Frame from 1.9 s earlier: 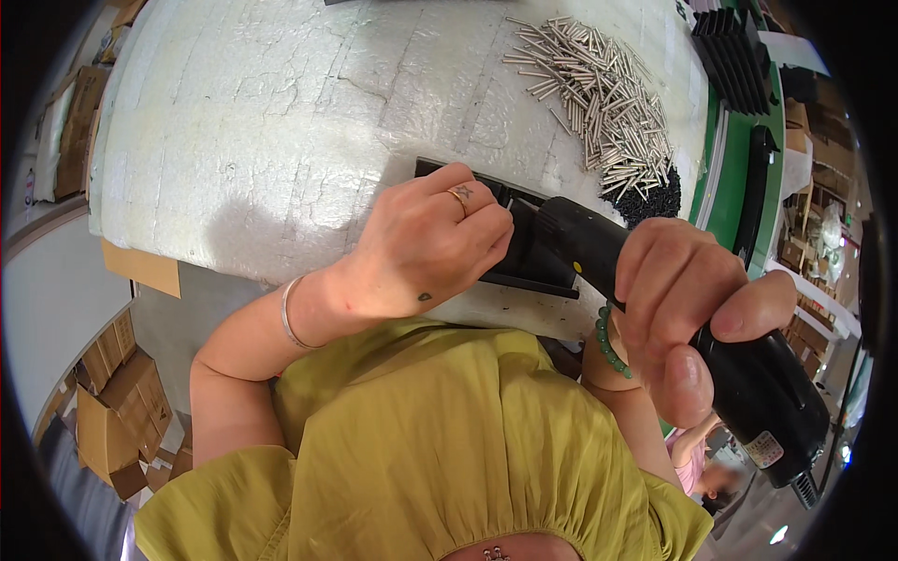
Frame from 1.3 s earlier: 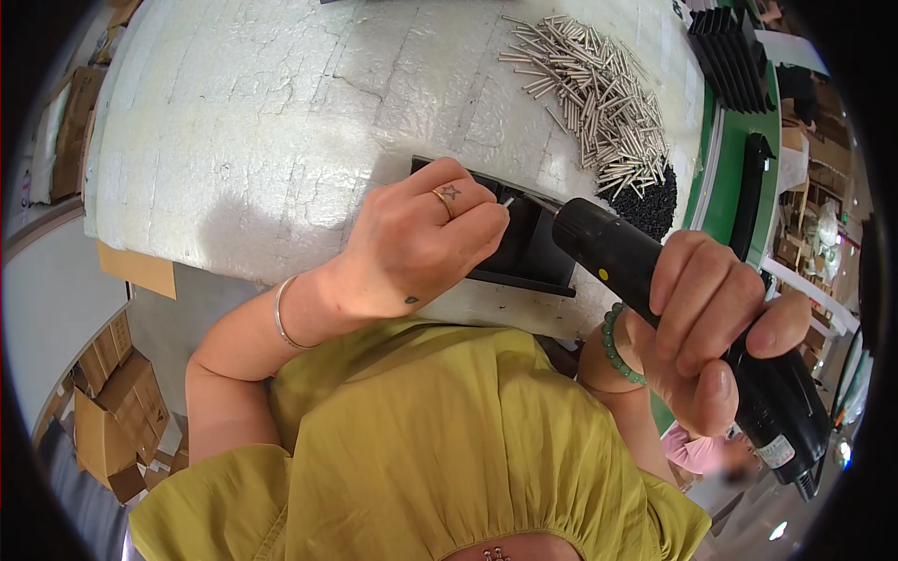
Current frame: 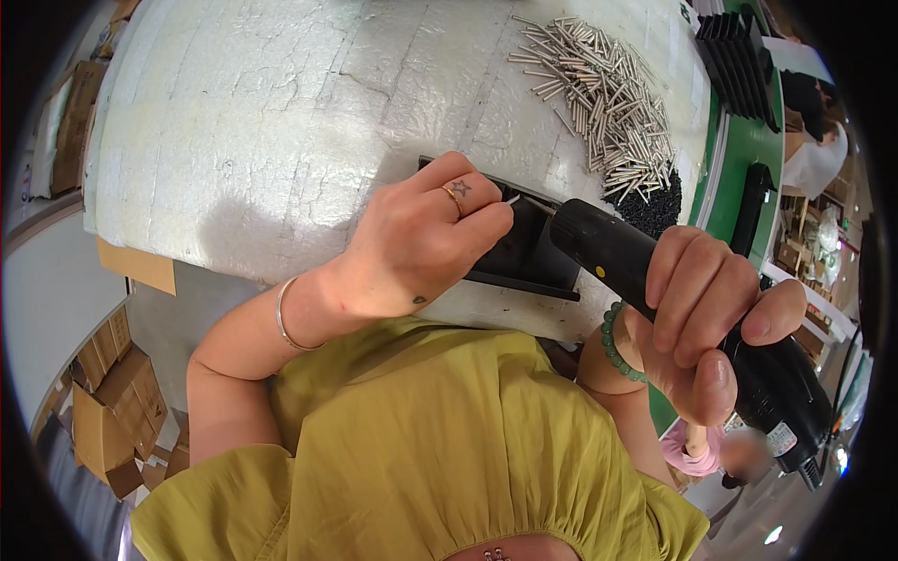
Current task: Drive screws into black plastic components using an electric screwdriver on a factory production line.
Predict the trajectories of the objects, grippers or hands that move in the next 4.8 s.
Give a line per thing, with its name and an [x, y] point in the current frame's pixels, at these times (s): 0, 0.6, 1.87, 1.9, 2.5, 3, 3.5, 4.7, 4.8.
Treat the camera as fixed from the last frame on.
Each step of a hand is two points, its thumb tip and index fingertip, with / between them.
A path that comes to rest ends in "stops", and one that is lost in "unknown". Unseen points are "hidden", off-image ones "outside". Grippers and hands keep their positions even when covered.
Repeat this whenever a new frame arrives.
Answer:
black electric screwdriver: [690, 304] [684, 298] [736, 346] [735, 348] [724, 366] [724, 368] [727, 398] [722, 375] [714, 375]
black plastic panel: [505, 241] [511, 246] [521, 271] stops
thin silver spring: [512, 201] [514, 209] hidden hidden [532, 264] stops
left hand: [479, 222]/[481, 223] [487, 238]/[487, 237] [513, 319]/[581, 266] [525, 318]/[589, 269] [588, 256]/[616, 237] [610, 275]/[624, 257] [636, 281]/[645, 274] [554, 179]/[555, 175] [538, 233]/[547, 229]
right hand: [700, 370]/[760, 329] [682, 363]/[749, 329] [747, 340]/[767, 323] [747, 343]/[767, 326] [734, 367]/[754, 356] [734, 370]/[754, 356] [737, 440]/[762, 427] [733, 424]/[762, 406] [721, 426]/[754, 405]

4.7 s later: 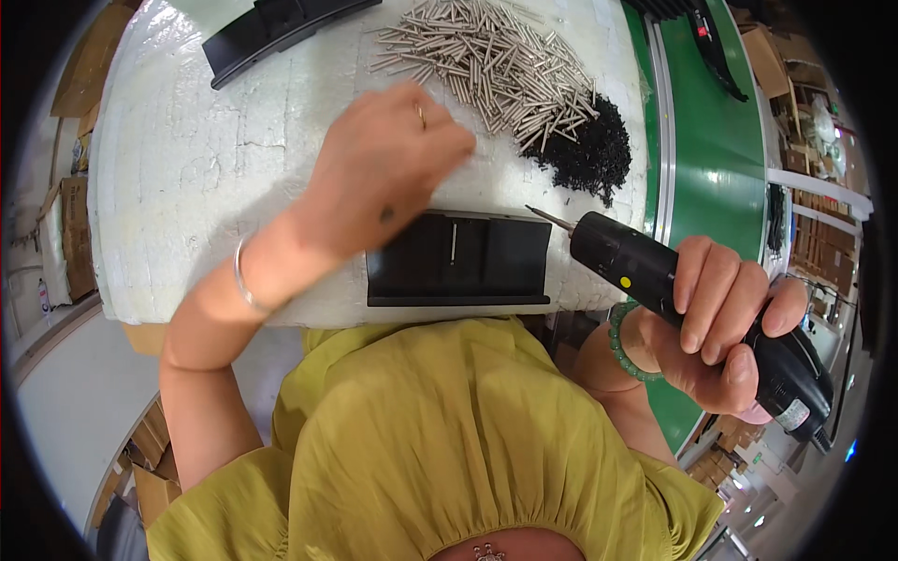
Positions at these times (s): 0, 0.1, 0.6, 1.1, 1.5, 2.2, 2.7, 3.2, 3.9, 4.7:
black electric screwdriver: [699, 302] [684, 305] [649, 291] [641, 288] [638, 290] [622, 282] [641, 293] [707, 225] [730, 269] [701, 291]
black plastic panel: [457, 259] [457, 259] [465, 266] [463, 267] [465, 269] [474, 275] [472, 271] [453, 306] [425, 275] [425, 275]
left hand: [449, 158]/[448, 153] [451, 214]/[454, 207] [451, 240]/[458, 232] [456, 236]/[455, 235] [457, 238]/[454, 237] [466, 248]/[471, 242] [461, 263]/[472, 244] [414, 344]/[439, 273] [546, 188]/[556, 171] [507, 217]/[524, 195]
right hand: [735, 364]/[771, 328] [713, 371]/[755, 330] [662, 349]/[713, 296] [654, 351]/[709, 298] [641, 359]/[701, 313] [597, 352]/[671, 308] [636, 360]/[693, 315] [710, 213]/[735, 175] [768, 297]/[798, 256] [729, 359]/[782, 311]

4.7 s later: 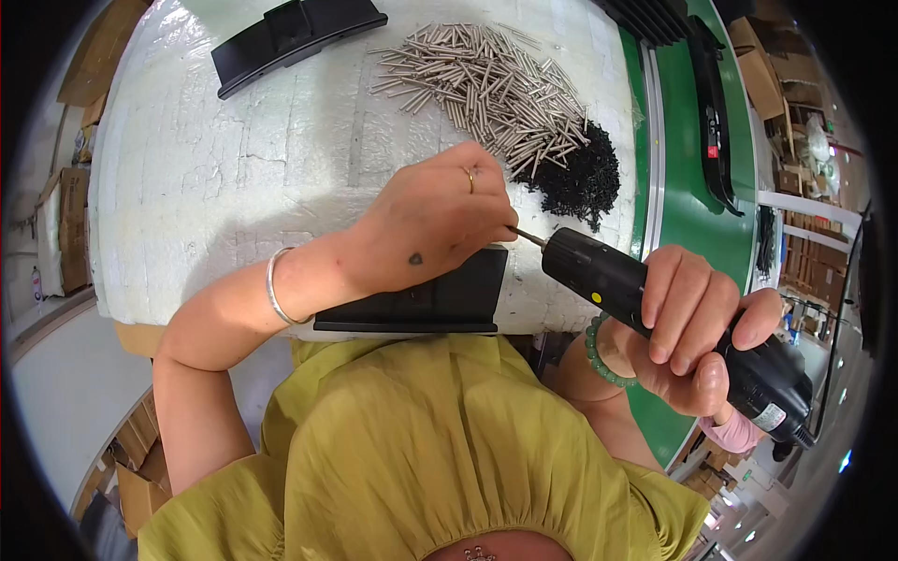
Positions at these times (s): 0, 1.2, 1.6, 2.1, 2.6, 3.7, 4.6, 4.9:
black electric screwdriver: [678, 311] [578, 324] [540, 331] [532, 322] [500, 328] [693, 276] [691, 333] [669, 370]
black plastic panel: [414, 297] [398, 290] [396, 296] [396, 297] [408, 296] [445, 283] [448, 303] [448, 303]
left hand: [496, 239]/[513, 218] [383, 264]/[389, 251] [387, 267]/[387, 264] [386, 269]/[387, 266] [396, 278]/[399, 271] [425, 326]/[467, 257] [518, 254]/[526, 239] [509, 260]/[518, 249]
right hand: [705, 375]/[758, 328] [593, 405]/[661, 355] [538, 410]/[610, 354] [541, 413]/[613, 355] [473, 415]/[548, 367] [704, 259]/[718, 232] [734, 401]/[769, 358] [680, 445]/[726, 417]

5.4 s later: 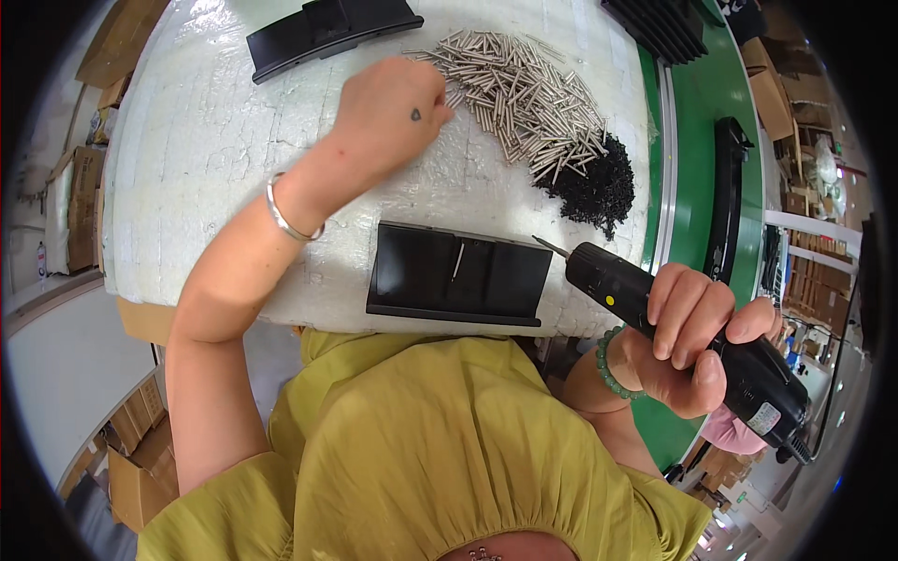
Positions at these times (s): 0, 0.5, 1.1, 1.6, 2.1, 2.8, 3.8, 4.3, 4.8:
black electric screwdriver: [688, 325] [681, 324] [638, 322] [630, 308] [616, 313] [733, 304] [715, 272] [714, 273] [711, 290]
black plastic panel: [457, 275] [457, 275] [465, 287] [468, 286] [468, 291] [361, 87] outside [160, 122] [160, 122]
black plastic panel: [333, 31] [333, 31] [333, 31] [333, 31] [333, 31] [333, 31] [333, 31] [351, 18] [455, 254]
thin silver spring: [457, 259] [457, 259] hidden hidden hidden [335, 136] hidden hidden hidden
thin silver spring: hidden [456, 170] [481, 247] [485, 246] [485, 253] [371, 97] hidden hidden hidden
left hand: [440, 103]/[431, 97] [439, 178]/[451, 165] [459, 259]/[465, 254] [465, 257]/[465, 255] [463, 273]/[475, 261] [327, 78]/[389, 72] [251, 42]/outside [304, 80]/outside [383, 281]/[437, 207]
right hand: [710, 367]/[738, 337] [712, 381]/[745, 345] [645, 376]/[693, 335] [631, 363]/[680, 318] [574, 364]/[638, 324] [760, 317]/[776, 290] [728, 269]/[737, 244] [735, 279]/[749, 243] [718, 282]/[737, 255]

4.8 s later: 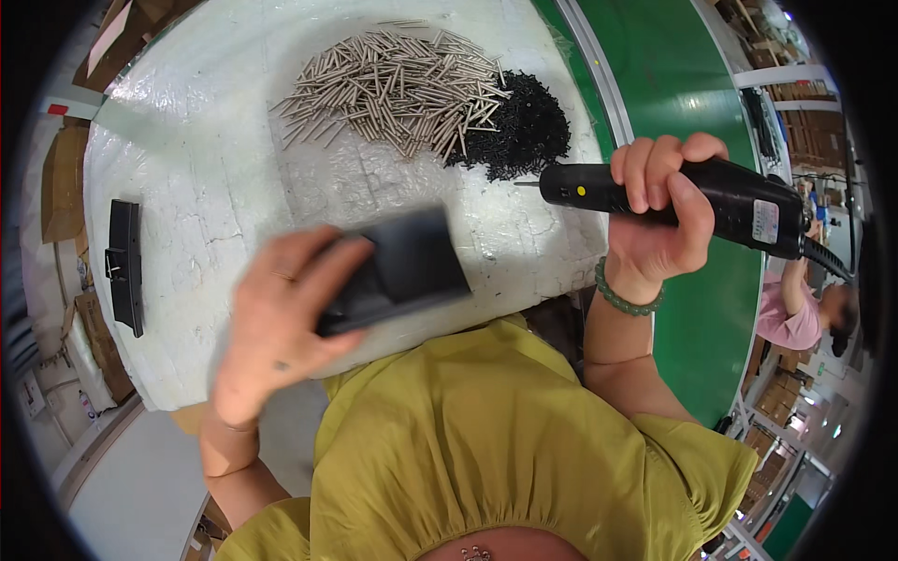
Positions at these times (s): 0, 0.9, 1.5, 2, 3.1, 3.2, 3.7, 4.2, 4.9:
black electric screwdriver: [673, 196] [696, 206] [711, 227] [696, 238] [630, 263] [599, 264] [491, 304] [454, 300] [387, 333]
black plastic panel: [386, 273] [405, 287] [405, 287] [405, 287] [405, 287] [405, 287] [403, 291] [399, 292] [420, 289]
thin silver spring: hidden hidden hidden hidden [288, 198] [304, 210] [374, 257] [366, 262] [381, 265]
left hand: [342, 320]/[349, 240] [499, 186]/[505, 164] [494, 170]/[491, 154] [495, 180]/[498, 166] [316, 188]/[316, 178] [359, 253]/[362, 241] [369, 272]/[369, 262] [364, 272]/[364, 266] [393, 285]/[382, 292]
right hand: [677, 185]/[690, 141] [704, 196]/[721, 151] [753, 254]/[785, 201] [743, 298]/[777, 243] [685, 309]/[719, 244] [654, 329]/[697, 258] [519, 381]/[562, 304] [481, 365]/[508, 286] [388, 393]/[386, 345]

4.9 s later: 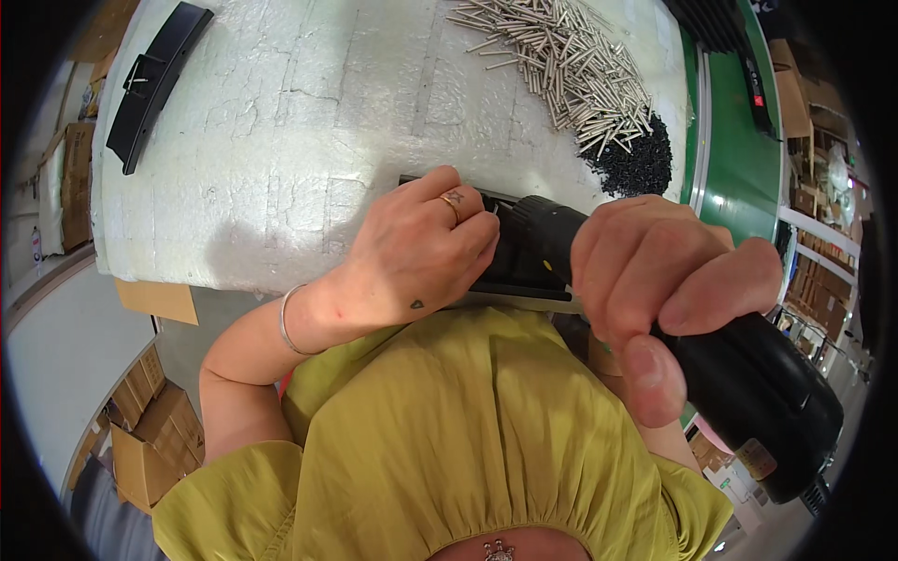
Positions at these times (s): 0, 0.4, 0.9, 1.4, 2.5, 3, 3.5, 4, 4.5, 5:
black electric screwdriver: [673, 309] [770, 273] [737, 243] [756, 293] [746, 289] [743, 296] [709, 306] [699, 308] [692, 303] [687, 304]
thin silver spring: hidden hidden hidden hidden hidden [476, 41] [509, 209] [508, 209] [507, 207] [514, 214]
left hand: [487, 238]/[477, 240] [467, 243]/[483, 232] [504, 204]/[514, 197] [592, 192]/[613, 178] [521, 69]/[517, 56] [459, 43]/[455, 38] [482, 213]/[495, 206] [484, 211]/[487, 207] [479, 211]/[482, 208] [486, 235]/[489, 235]
right hand: [609, 365]/[686, 321] [786, 288]/[815, 253] [740, 230]/[762, 205] [776, 318]/[804, 292] [758, 329]/[789, 300] [758, 341]/[789, 311] [711, 362]/[758, 330] [695, 366]/[748, 333] [680, 356]/[741, 323] [642, 359]/[711, 322]

